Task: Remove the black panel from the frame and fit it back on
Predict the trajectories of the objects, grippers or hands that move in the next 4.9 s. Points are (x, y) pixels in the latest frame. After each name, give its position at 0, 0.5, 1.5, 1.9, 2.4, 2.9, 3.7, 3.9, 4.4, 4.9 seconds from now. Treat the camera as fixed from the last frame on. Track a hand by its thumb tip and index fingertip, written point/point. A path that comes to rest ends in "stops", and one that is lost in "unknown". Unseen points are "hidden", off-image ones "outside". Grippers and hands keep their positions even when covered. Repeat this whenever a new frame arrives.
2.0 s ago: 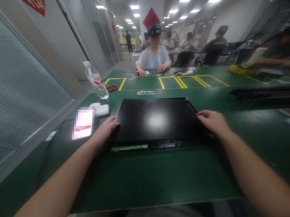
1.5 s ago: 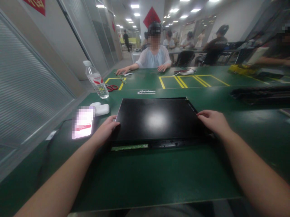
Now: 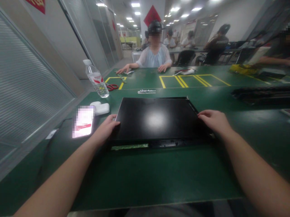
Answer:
left hand: (120, 123)/(121, 117) (121, 123)/(121, 117) (121, 123)/(119, 115) (122, 123)/(119, 117) (123, 126)/(121, 121) (123, 126)/(121, 122) (123, 127)/(121, 122) (123, 127)/(121, 122) (123, 127)/(121, 122) (127, 137)/(128, 127)

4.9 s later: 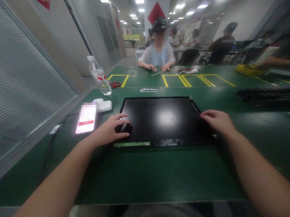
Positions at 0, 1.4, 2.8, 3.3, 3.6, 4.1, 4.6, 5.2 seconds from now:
left hand: (129, 134)/(130, 125) (126, 139)/(126, 142) (126, 139)/(126, 141) (126, 139)/(126, 141) (126, 139)/(126, 141) (125, 139)/(127, 141) (127, 137)/(128, 139) (116, 115)/(116, 115)
right hand: (202, 116)/(200, 117) (202, 116)/(200, 117) (199, 136)/(193, 117) (199, 136)/(193, 116) (200, 137)/(193, 117) (200, 136)/(194, 115) (198, 132)/(194, 115) (204, 117)/(203, 114)

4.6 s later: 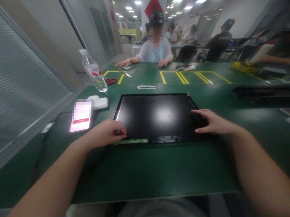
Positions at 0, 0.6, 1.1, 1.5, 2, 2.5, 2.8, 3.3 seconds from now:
black glossy panel: (159, 115) (160, 115) (160, 116) (159, 113) (157, 112) (158, 114) (159, 114) (158, 109)
left hand: (124, 135)/(125, 136) (112, 112)/(112, 113) (117, 119)/(119, 117) (117, 114)/(115, 107) (119, 113)/(110, 105) (117, 117)/(121, 111) (122, 119)/(122, 113) (119, 111)/(119, 103)
right hand: (195, 129)/(192, 112) (201, 114)/(201, 111) (198, 116)/(198, 113) (197, 116)/(198, 113) (198, 116)/(197, 112) (198, 116)/(197, 113) (198, 116)/(197, 113) (198, 111)/(197, 110)

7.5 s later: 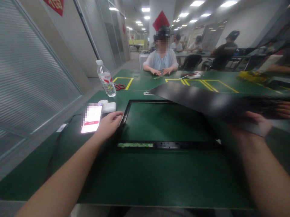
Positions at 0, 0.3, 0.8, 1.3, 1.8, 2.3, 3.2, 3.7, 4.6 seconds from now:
black glossy panel: (206, 104) (183, 113) (159, 117) (155, 115) (160, 118) (161, 119) (163, 120) stops
left hand: (122, 117)/(124, 115) (119, 112)/(126, 113) (116, 114)/(119, 108) (115, 111)/(118, 106) (125, 116)/(125, 111) (127, 119)/(128, 113) (130, 121)/(131, 117) (127, 121)/(130, 114) (129, 120)/(131, 114)
right hand: (244, 113)/(247, 111) (232, 115)/(235, 112) (205, 122)/(199, 119) (208, 120)/(204, 117) (209, 120)/(207, 118) (210, 121)/(207, 118) (210, 122)/(206, 120) (210, 122)/(206, 121) (208, 122)/(204, 121)

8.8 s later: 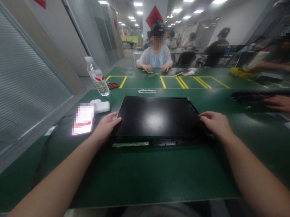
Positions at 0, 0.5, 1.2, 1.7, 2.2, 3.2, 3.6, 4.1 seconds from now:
left hand: (122, 120)/(123, 112) (122, 120)/(122, 112) (122, 119)/(121, 112) (124, 123)/(122, 117) (124, 124)/(122, 119) (123, 125)/(122, 119) (128, 130)/(127, 122) (125, 140)/(128, 126)

